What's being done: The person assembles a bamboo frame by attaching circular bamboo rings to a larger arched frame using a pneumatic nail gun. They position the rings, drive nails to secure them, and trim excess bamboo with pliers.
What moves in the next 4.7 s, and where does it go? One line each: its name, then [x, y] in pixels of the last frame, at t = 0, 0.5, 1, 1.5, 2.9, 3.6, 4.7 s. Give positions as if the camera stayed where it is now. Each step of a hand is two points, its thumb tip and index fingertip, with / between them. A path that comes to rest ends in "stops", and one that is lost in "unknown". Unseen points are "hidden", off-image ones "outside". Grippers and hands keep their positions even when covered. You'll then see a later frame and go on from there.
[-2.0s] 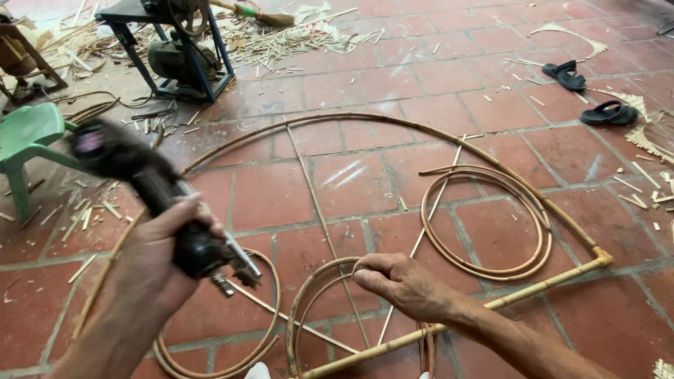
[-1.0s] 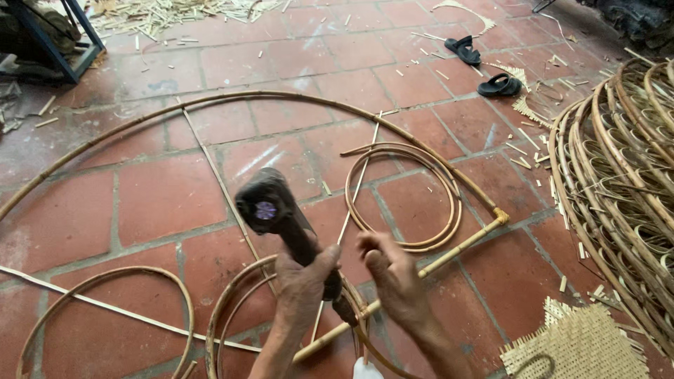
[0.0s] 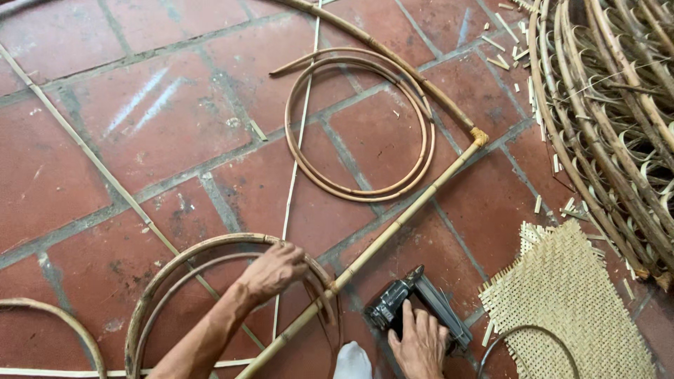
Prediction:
black pneumatic nail gun: [413, 311] [420, 315] [420, 315] [420, 315] [420, 315] [420, 315] [335, 337]
rattan ring: [237, 321] [233, 317] [236, 316] [236, 297] [254, 300] [255, 298] [253, 290]
left hand: [302, 276]/[306, 270] [278, 256]/[289, 246] [291, 264]/[298, 258] [301, 266]/[307, 262] [309, 269]/[329, 255] [309, 269]/[328, 254] [313, 266]/[331, 253]
right hand: [391, 332]/[407, 298] [323, 297]/[328, 290] [323, 292]/[329, 290] [325, 288]/[329, 285] [398, 326]/[414, 308] [358, 285]/[360, 271] [318, 368]/[337, 322]

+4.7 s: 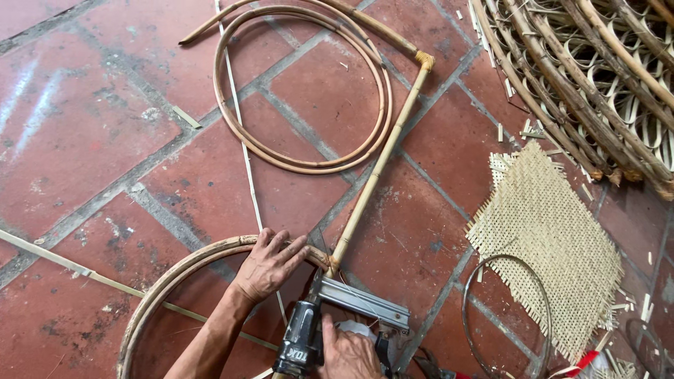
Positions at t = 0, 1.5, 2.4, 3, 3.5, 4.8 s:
black pneumatic nail gun: [335, 328] [324, 319] [319, 316] [324, 315] [282, 308] [279, 303]
rattan ring: [232, 314] [236, 325] [233, 327] [239, 324] [226, 337] [226, 336]
left hand: [291, 265]/[306, 246] [274, 266]/[292, 244] [274, 267]/[292, 246] [248, 270]/[261, 241] [217, 274]/[228, 249] [180, 286]/[194, 258]
right hand: [326, 365]/[333, 313] [325, 354]/[321, 304] [321, 347]/[313, 301] [328, 347]/[318, 301] [290, 325]/[277, 294] [290, 321]/[273, 290]

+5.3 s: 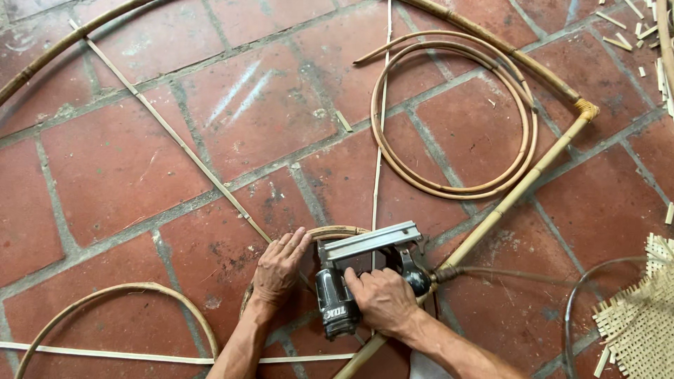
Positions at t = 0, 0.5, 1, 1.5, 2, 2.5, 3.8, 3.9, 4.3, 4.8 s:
black pneumatic nail gun: [361, 277] [360, 274] [357, 273] [358, 274] [362, 263] [330, 264] [330, 262] [330, 262] [337, 263] [308, 283]
left hand: [296, 252]/[307, 231] [296, 254]/[310, 232] [300, 253]/[307, 233] [299, 253]/[307, 232] [260, 272]/[268, 252] [266, 276]/[265, 254] [264, 276]/[272, 250] [262, 276]/[269, 252] [249, 298]/[252, 275] [239, 340]/[237, 303]
right hand: [363, 294]/[354, 271] [360, 292]/[352, 268] [357, 289]/[349, 267] [357, 286]/[356, 278] [363, 283]/[349, 261] [336, 279]/[318, 263] [333, 274]/[321, 262] [334, 275]/[325, 263] [345, 278]/[324, 264] [318, 298]/[297, 289]

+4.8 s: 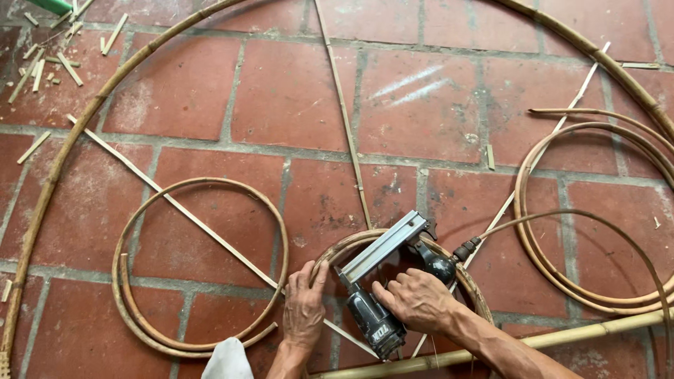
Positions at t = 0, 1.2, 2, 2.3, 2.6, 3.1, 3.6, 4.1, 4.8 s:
black pneumatic nail gun: [392, 282] [384, 277] [407, 285] [554, 364] outside outside outside outside outside
rattan ring: [395, 311] [399, 316] [404, 315] [394, 324] [382, 346] [378, 363] [367, 365] [368, 369] [366, 363]
left hand: [307, 290]/[323, 260] [307, 290]/[323, 261] [313, 288]/[317, 267] [299, 295]/[305, 274] [298, 291]/[308, 265] [284, 369]/[282, 361] [285, 378]/[282, 370] stops
right hand: [395, 301]/[380, 281] [390, 292]/[378, 276] [412, 304]/[397, 281] outside/[547, 344] outside outside outside outside outside

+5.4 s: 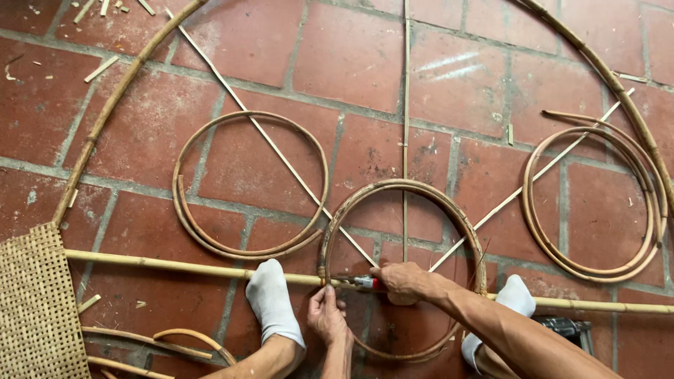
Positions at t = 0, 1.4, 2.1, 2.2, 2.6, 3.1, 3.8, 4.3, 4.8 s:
black pneumatic nail gun: [567, 333] [567, 333] [567, 333] [567, 333] [567, 333] [567, 333] [567, 333] [581, 359] outside
rattan ring: [400, 272] [395, 270] [398, 271] [401, 274] [424, 228] stops
red-handled cutting pliers: [360, 283] [355, 278] [369, 289] [389, 300] [562, 296] [436, 373] [444, 367] stops
curved rattan offcut: hidden hidden hidden hidden outside [189, 314] [90, 304] [264, 309] [264, 309]
left hand: [328, 285]/[330, 288] [327, 285]/[328, 285] [329, 293]/[330, 290] [332, 295]/[335, 292] [332, 249]/[337, 253] [80, 155]/[91, 156] [230, 305]/[223, 286] [342, 257]/[340, 236] [366, 250]/[363, 221]
right hand: [388, 281]/[379, 276] [380, 276]/[381, 272] [396, 297]/[394, 289] [412, 304]/[409, 296] [555, 335]/[555, 339] outside [491, 322]/[495, 323] [561, 364]/[603, 346] outside

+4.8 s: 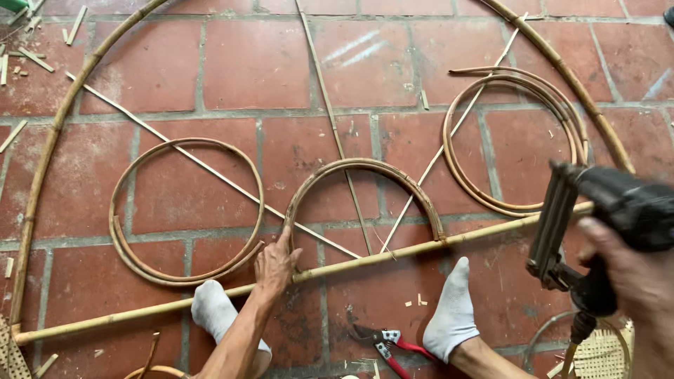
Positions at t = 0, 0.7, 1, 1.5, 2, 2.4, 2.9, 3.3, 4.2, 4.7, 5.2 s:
black pneumatic nail gun: [595, 237] [357, 294] [351, 290] [347, 288] [345, 286] [345, 285] [349, 279] [336, 268] [335, 260] [324, 252] [324, 255]
left hand: [297, 253]/[288, 227] [298, 248]/[291, 223] [299, 248]/[291, 223] [298, 248]/[289, 222] [298, 248]/[290, 222] [299, 248]/[290, 222] [297, 248]/[290, 226] [297, 252]/[294, 234] [294, 248]/[292, 227] [289, 234]/[295, 209] [288, 235]/[295, 210]
right hand: [583, 228]/[586, 231] [352, 271]/[349, 272] [344, 267]/[342, 268] [343, 268]/[341, 264] [343, 268]/[341, 263] [341, 269]/[340, 267] [343, 262]/[340, 259] [334, 252]/[333, 249] [335, 247]/[333, 245] [327, 233]/[322, 237] [327, 235]/[322, 238]

